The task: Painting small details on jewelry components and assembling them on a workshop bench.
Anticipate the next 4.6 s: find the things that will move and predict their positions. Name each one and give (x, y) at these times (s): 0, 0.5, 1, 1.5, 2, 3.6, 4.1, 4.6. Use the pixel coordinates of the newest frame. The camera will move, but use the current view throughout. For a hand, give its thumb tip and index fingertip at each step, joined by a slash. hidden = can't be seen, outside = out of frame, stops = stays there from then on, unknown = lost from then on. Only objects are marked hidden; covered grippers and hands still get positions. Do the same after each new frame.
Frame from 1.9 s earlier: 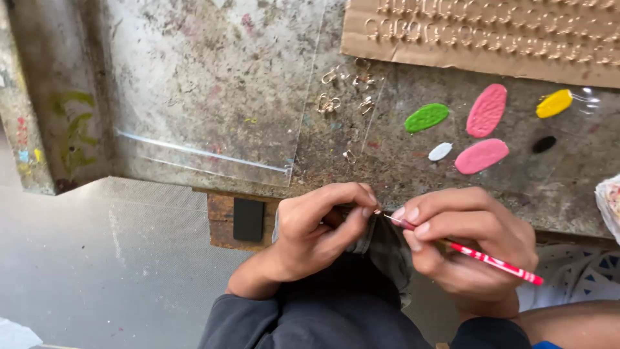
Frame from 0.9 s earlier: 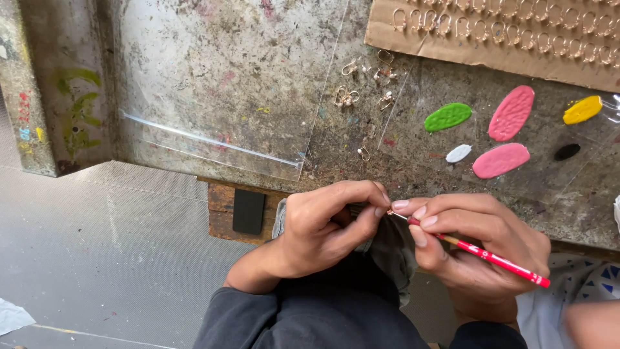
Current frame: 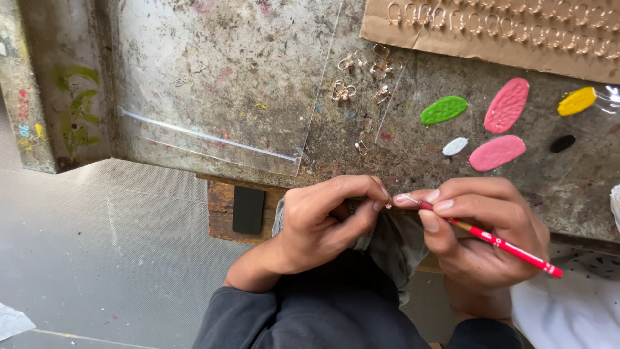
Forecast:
red fine-tipped paint brush: (486, 237) (536, 301) (444, 308) (369, 313) (384, 284) (517, 286) (514, 283) (545, 311)
small gold earring: (388, 205) (389, 255) (429, 114) outside outside outside stops
left hand: (377, 200)/(382, 199) (373, 243)/(376, 243) (426, 29)/(445, 39) outside outside unknown
right hand: (426, 209)/(444, 211) (488, 270)/(493, 264) outside (351, 319)/(347, 314) (364, 281)/(359, 274) (505, 274)/(507, 268) (502, 267)/(505, 261) (533, 290)/(533, 263)

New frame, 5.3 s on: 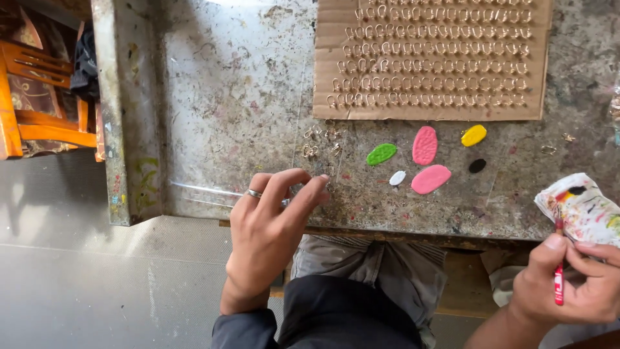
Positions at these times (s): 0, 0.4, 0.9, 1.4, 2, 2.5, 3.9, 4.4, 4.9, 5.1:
red fine-tipped paint brush: (559, 262) (563, 273) (571, 269) (555, 261) (537, 245) (539, 246) (579, 256) (584, 271) (547, 173) (546, 163)
small gold earring: hidden hidden hidden hidden hidden (322, 168) (364, 235) (365, 227) (363, 223) (360, 223)
left hand: (327, 187)/(324, 181) (317, 164)/(312, 176) (305, 142)/(335, 121) (335, 155)/(330, 160) (325, 175)/(324, 164) (316, 174)/(315, 166) (363, 230)/(359, 240) (357, 231)/(357, 230) (355, 221)/(354, 227) (352, 223)/(351, 226)
right hand: (566, 234)/(567, 251) (566, 258)/(577, 269) (574, 260)/(587, 267) (556, 244)/(565, 252) (536, 225)/(543, 229) (538, 232)/(550, 233) (572, 230)/(580, 239) (583, 248)/(597, 259) (515, 146)/(530, 154) (513, 135)/(526, 145)

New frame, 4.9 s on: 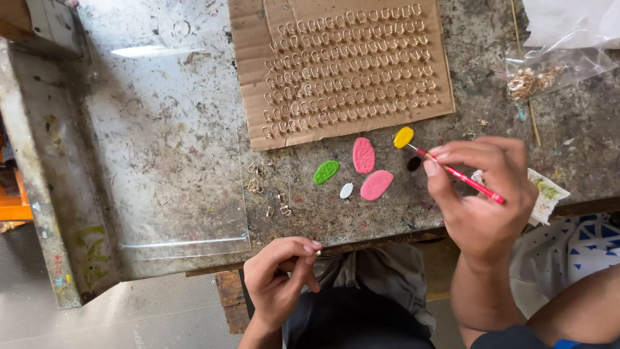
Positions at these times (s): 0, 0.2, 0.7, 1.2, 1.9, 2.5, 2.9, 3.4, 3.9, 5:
red fine-tipped paint brush: (458, 174) (456, 166) (461, 188) (406, 194) (404, 191) (413, 237) (362, 261) stops
right hand: (429, 155)/(441, 161) (425, 145)/(437, 153) (433, 175)/(443, 175) (382, 182)/(395, 184) (383, 174)/(393, 180) (387, 231)/(389, 227) (329, 251)/(339, 251) stops

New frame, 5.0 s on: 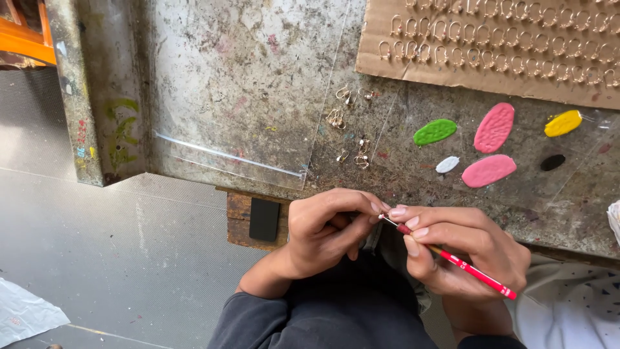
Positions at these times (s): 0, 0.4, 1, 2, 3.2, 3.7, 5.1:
red fine-tipped paint brush: (450, 258) (451, 257) (450, 257) (451, 258) (456, 269) (438, 261) outside
small gold earring: (381, 216) (381, 216) (380, 216) (381, 218) (377, 220) (398, 251) (389, 238)
left hand: (373, 215)/(373, 213) (374, 215)/(374, 213) (373, 214)/(373, 212) (371, 215)/(373, 214) (374, 222)/(367, 217) (387, 251)/(390, 246) (384, 230)/(379, 231)
right hand: (410, 231)/(417, 235) (410, 231)/(418, 232) (410, 231)/(416, 234) (409, 229)/(417, 234) (423, 249)/(422, 236) (409, 229)/(404, 243) outside

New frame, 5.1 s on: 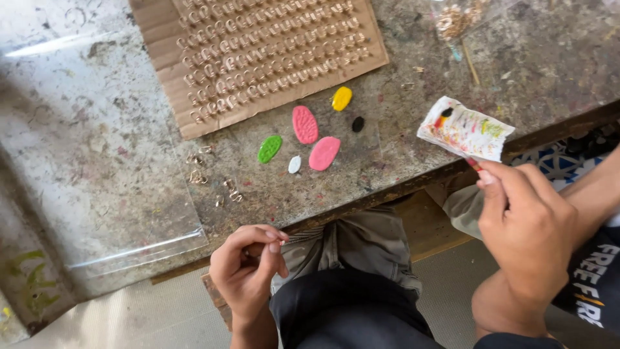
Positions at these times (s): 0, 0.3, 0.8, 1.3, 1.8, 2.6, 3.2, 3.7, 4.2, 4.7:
red fine-tipped paint brush: (479, 169) (477, 196) (409, 123) (403, 127) (410, 130) (320, 233) stops
small gold earring: (282, 242) (281, 244) (280, 236) (271, 224) (274, 227) (267, 234) stops
left hand: (274, 239)/(271, 242) (274, 239)/(271, 246) (272, 233)/(272, 238) (264, 222)/(264, 226) (266, 225)/(263, 226) (260, 234)/(266, 231) stops
right hand: (492, 171)/(483, 163) (491, 178)/(470, 180) (375, 116)/(383, 112) (368, 119)/(376, 122) (372, 122)/(384, 124) (285, 233)/(293, 234) stops

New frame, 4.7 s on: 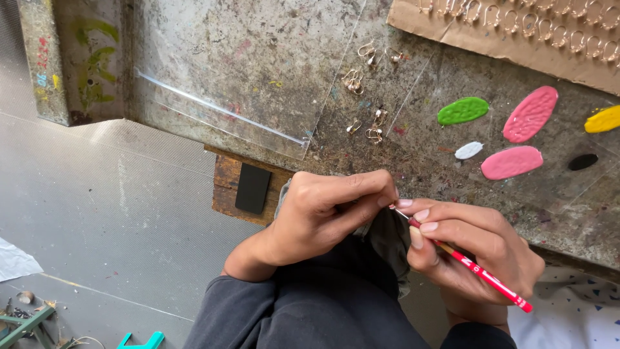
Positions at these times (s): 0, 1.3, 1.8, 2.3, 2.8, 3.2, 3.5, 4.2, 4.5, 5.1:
red fine-tipped paint brush: (465, 260) (459, 261) (460, 261) (462, 261) (461, 260) (462, 262) (462, 262) (464, 268) (485, 286) outside
small gold earring: (392, 206) (391, 206) (392, 206) (392, 206) (391, 206) (391, 207) (391, 207) (390, 209) (391, 210) (403, 219)
left hand: (384, 200)/(391, 201) (382, 201)/(390, 202) (384, 201)/(391, 201) (383, 201)/(390, 200) (380, 201)/(389, 199) (382, 201)/(390, 199) (383, 202)/(391, 200) (380, 203)/(389, 205) (382, 203)/(388, 203) (398, 206)/(396, 210)
right hand: (418, 225)/(425, 230) (409, 233)/(421, 230) (410, 229)/(422, 231) (415, 231)/(428, 231) (414, 233)/(426, 231) (415, 239)/(427, 231) (414, 239)/(426, 233) (415, 240)/(431, 239) (445, 244)/(455, 255) outside

